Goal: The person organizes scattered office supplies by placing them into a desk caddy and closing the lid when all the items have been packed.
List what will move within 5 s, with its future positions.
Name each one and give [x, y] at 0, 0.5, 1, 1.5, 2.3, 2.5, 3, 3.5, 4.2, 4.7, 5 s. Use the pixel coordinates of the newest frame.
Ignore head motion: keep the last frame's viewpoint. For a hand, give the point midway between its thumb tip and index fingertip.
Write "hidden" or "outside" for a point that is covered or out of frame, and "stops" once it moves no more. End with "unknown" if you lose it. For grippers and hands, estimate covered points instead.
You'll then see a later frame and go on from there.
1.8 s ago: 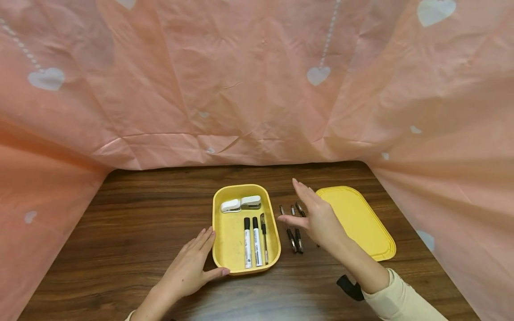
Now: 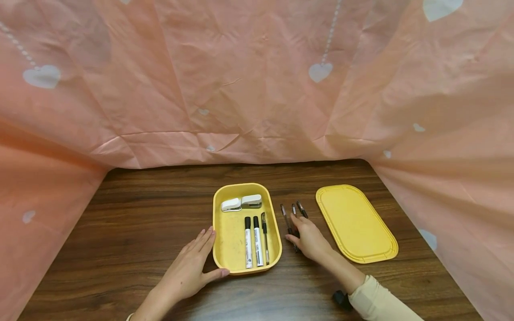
clear gel pen with black grip: [289, 227] [290, 228] [290, 226] [286, 210] [248, 205] [240, 212] [228, 225] [225, 237] [224, 242] stops
right hand: [293, 225] [291, 226] [295, 226] [289, 208] [252, 206] [245, 211] [233, 224] [228, 234] [226, 240] stops

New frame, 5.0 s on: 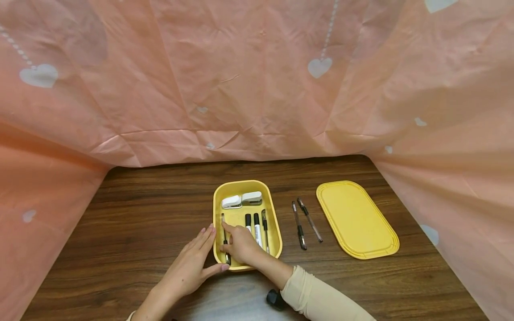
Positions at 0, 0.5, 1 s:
right hand: [225, 234] [231, 214] [247, 185]

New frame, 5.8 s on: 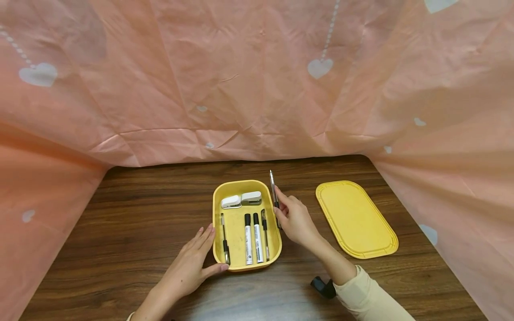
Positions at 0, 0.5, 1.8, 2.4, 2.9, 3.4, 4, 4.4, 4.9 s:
clear gel pen with black grip: [275, 200] [255, 202] [233, 229] [233, 230] [234, 233] stops
right hand: [279, 197] [257, 200] [236, 226] [235, 225] [235, 228] [234, 229] stops

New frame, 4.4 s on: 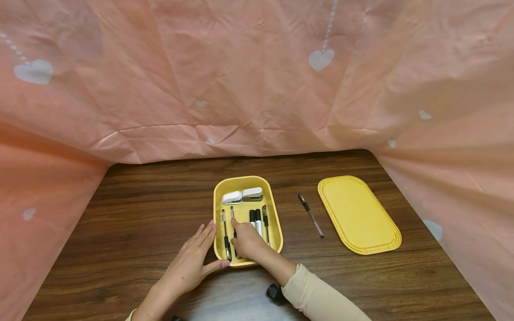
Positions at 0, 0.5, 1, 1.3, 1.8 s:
right hand: [236, 227] [237, 229] [242, 216] [252, 198] unknown

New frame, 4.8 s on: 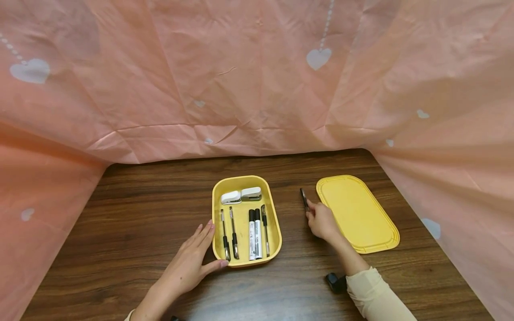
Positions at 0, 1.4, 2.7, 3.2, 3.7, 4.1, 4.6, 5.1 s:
clear pen with black cap: [308, 211] [269, 203] [243, 231] [244, 233] stops
right hand: [312, 206] [273, 196] [246, 225] [248, 229] [249, 228] [250, 229] [247, 227] [247, 220]

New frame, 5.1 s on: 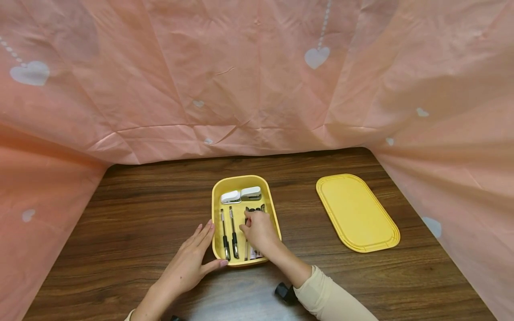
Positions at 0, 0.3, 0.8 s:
right hand: [246, 219] [247, 214] [271, 187]

